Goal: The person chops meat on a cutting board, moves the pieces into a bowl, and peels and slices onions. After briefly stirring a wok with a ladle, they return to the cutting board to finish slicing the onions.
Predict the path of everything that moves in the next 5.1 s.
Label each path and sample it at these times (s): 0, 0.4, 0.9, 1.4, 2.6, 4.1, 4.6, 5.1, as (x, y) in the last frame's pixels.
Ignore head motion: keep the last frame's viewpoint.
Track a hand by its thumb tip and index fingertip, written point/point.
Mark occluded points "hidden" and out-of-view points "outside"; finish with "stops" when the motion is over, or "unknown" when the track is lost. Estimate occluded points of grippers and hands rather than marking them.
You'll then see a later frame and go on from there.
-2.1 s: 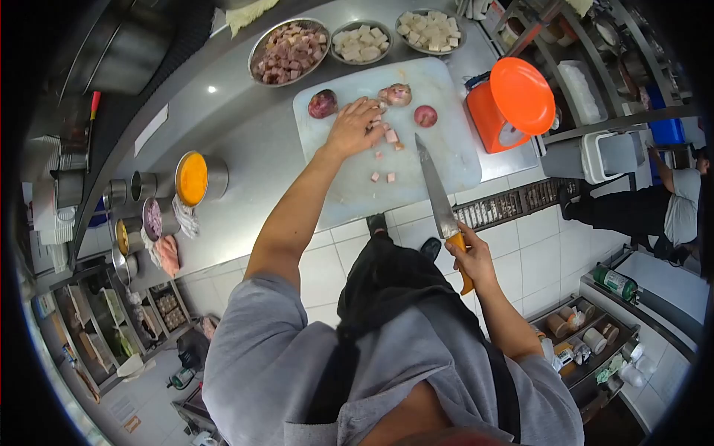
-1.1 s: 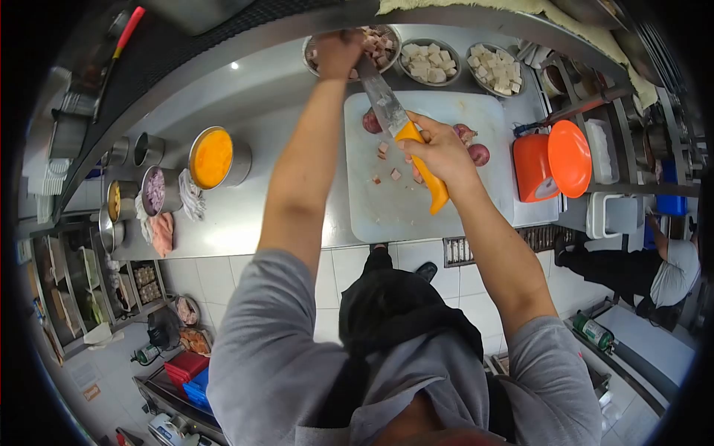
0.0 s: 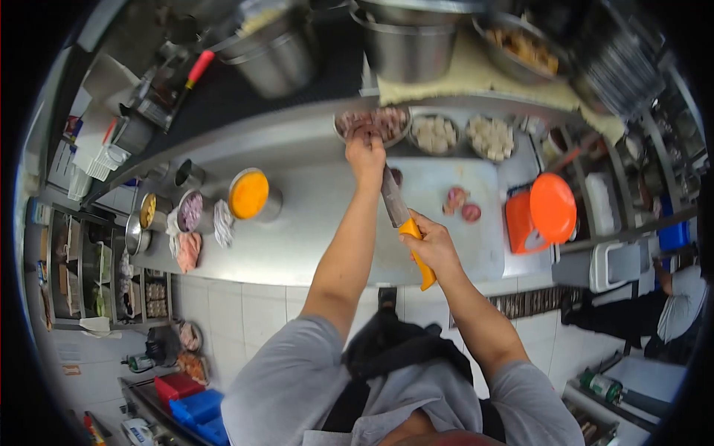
large knife with orange handle: (402, 219) (448, 248) (453, 251) (443, 245) (429, 233) (438, 215) (410, 233) (412, 221)
large dark red onion: (395, 177) (395, 179) (410, 216) (416, 219) (404, 228) (399, 234) (400, 237) (409, 237)
left hand: (372, 130)/(371, 121) (396, 187)/(406, 170) (413, 213)/(407, 198) (421, 224)/(409, 204) (407, 238)/(402, 212) (398, 238)/(398, 218) (406, 244)/(397, 225) (409, 246)/(406, 227)
right hand: (404, 236)/(408, 211) (453, 288)/(459, 269) (464, 273)/(460, 274) (461, 274)/(459, 268) (444, 259)/(441, 258) (444, 250)/(448, 237) (416, 250)/(414, 251) (416, 252)/(419, 234)

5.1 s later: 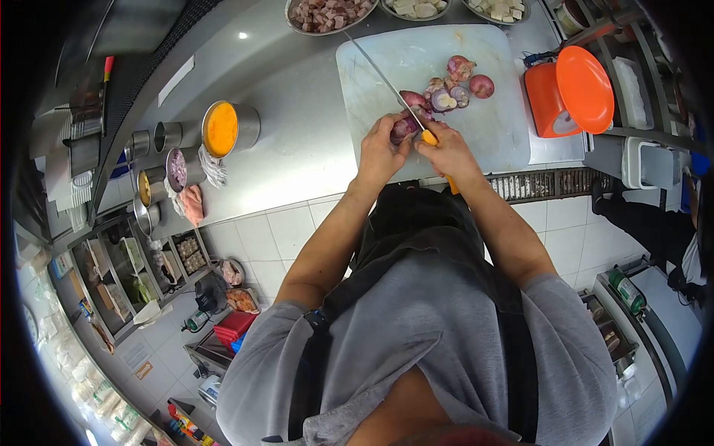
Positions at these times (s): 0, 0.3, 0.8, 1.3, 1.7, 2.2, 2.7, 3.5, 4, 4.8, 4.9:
large knife with orange handle: (406, 106) (423, 105) (402, 113) (429, 112) (432, 112) (455, 98) (456, 95) (386, 116) (425, 99) (410, 110) (421, 107)
large dark red onion: (404, 127) (397, 132) (396, 129) (392, 134) (382, 133) (369, 116) (388, 117) (395, 131) (386, 137) (388, 129) (385, 130)
left hand: (407, 136)/(399, 114) (401, 139)/(390, 118) (407, 135)/(391, 114) (401, 143)/(383, 124) (389, 143)/(383, 119) (363, 120)/(355, 104) (380, 117)/(370, 96) (391, 112)/(396, 112) (378, 131)/(399, 116) (385, 138)/(389, 111) (383, 140)/(387, 110)
right hand: (416, 143)/(419, 120) (421, 137)/(429, 141) (414, 149)/(421, 121) (424, 138)/(427, 138) (431, 141)/(431, 132) (452, 128)/(457, 110) (451, 117)/(464, 92) (417, 158)/(421, 115) (431, 136)/(429, 112) (417, 149)/(417, 122) (421, 144)/(421, 121)

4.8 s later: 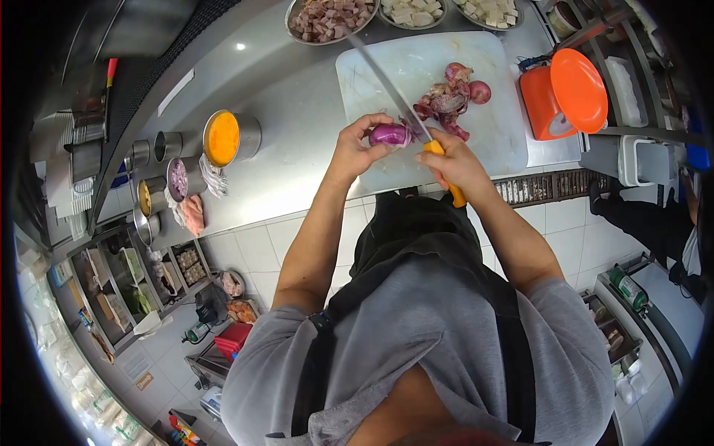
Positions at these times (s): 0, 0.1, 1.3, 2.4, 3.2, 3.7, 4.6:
large knife with orange handle: (411, 117) (421, 114) (415, 151) (406, 121) (433, 146) (455, 146) (461, 136)
large dark red onion: (389, 136) (387, 136) (370, 117) (388, 114) (370, 80) (375, 77) (375, 77)
small pale red onion: (456, 74) (456, 74) (456, 74) (456, 74) (456, 74) (461, 72) (434, 113)
left hand: (386, 145)/(390, 118) (385, 147)/(388, 118) (373, 118)/(366, 104) (384, 117)/(379, 101) (368, 75)/(361, 65) (463, 83)/(470, 66) (437, 118)/(433, 101)
right hand: (419, 154)/(418, 129) (422, 150)/(421, 128) (438, 184)/(439, 165) (421, 139)/(420, 148) (450, 164)/(445, 168) (472, 172)/(471, 169) (476, 156)/(470, 153)

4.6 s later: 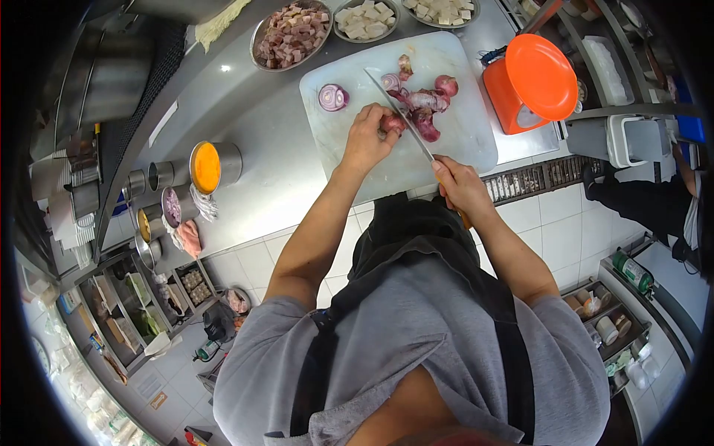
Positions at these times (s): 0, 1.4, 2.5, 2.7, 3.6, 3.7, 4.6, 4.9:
large knife with orange handle: (419, 143) (408, 127) (395, 136) (389, 132) (408, 123) (416, 123) (379, 102) (393, 106)
small pale red onion: (392, 124) (375, 141) (386, 142) (383, 144) (374, 130) stops
left hand: (395, 128)/(388, 112) (380, 149)/(371, 128) (391, 148)/(384, 130) (387, 150)/(381, 132) (367, 121)/(378, 117) (365, 122)/(379, 120) (374, 117)/(387, 113) (365, 116)/(385, 111)
right hand: (435, 161)/(432, 159) (420, 141)/(415, 152) (405, 152)/(403, 156) (398, 148)/(399, 150) (404, 150)/(409, 153) (411, 147)/(419, 150) (396, 151)/(400, 113) (397, 150)/(396, 140)

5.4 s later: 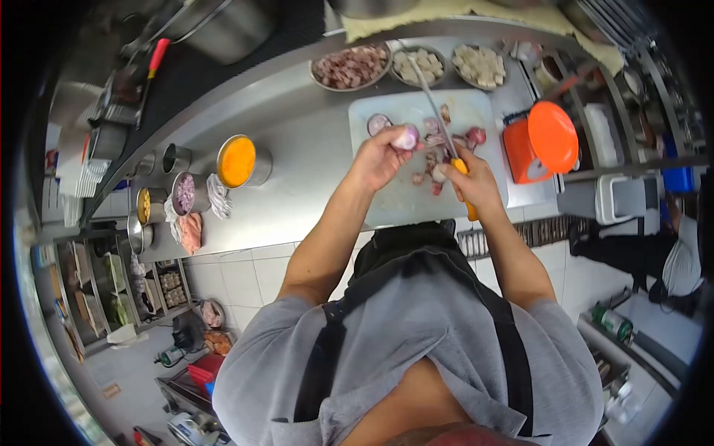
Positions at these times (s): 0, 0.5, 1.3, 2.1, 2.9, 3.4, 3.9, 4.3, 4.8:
large knife with orange handle: (444, 134) (398, 146) (413, 140) (424, 137) (448, 143) (397, 154) (440, 146) (429, 148) (424, 160)
small pale red onion: (406, 137) (425, 152) (434, 155) (420, 156) (415, 160) (424, 158) (420, 159) (393, 161) (418, 156)
left hand: (401, 128)/(410, 128) (414, 140)/(425, 144) (424, 148)/(430, 136) (419, 163)/(423, 147) (416, 170)/(423, 158) (427, 174)/(426, 157) (418, 168)/(422, 144) (397, 167)/(390, 154) (450, 168)/(448, 150)
right hand: (442, 165)/(446, 153) (424, 191)/(436, 151) (445, 191)/(450, 150) (447, 184)/(453, 145) (453, 176)/(455, 153) (440, 192)/(438, 153) (443, 178)/(441, 156) (437, 187)/(449, 159) (495, 223)/(494, 206)

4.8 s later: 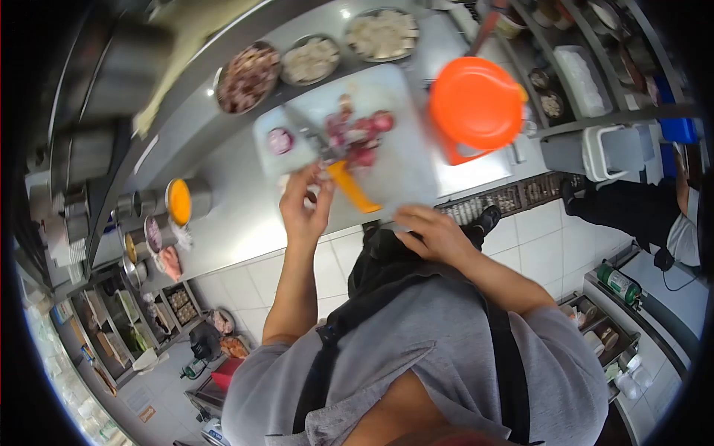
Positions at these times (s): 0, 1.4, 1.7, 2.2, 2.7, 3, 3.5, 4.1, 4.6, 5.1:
left hand: (328, 182)/(322, 162) outside outside outside outside/(335, 3) (298, 16)/(300, 20) (281, 32)/(281, 36) (231, 37)/(232, 38) (241, 37)/(244, 38) (193, 42)/(195, 42)
right hand: (400, 232)/(397, 212) outside outside outside outside outside outside outside outside outside

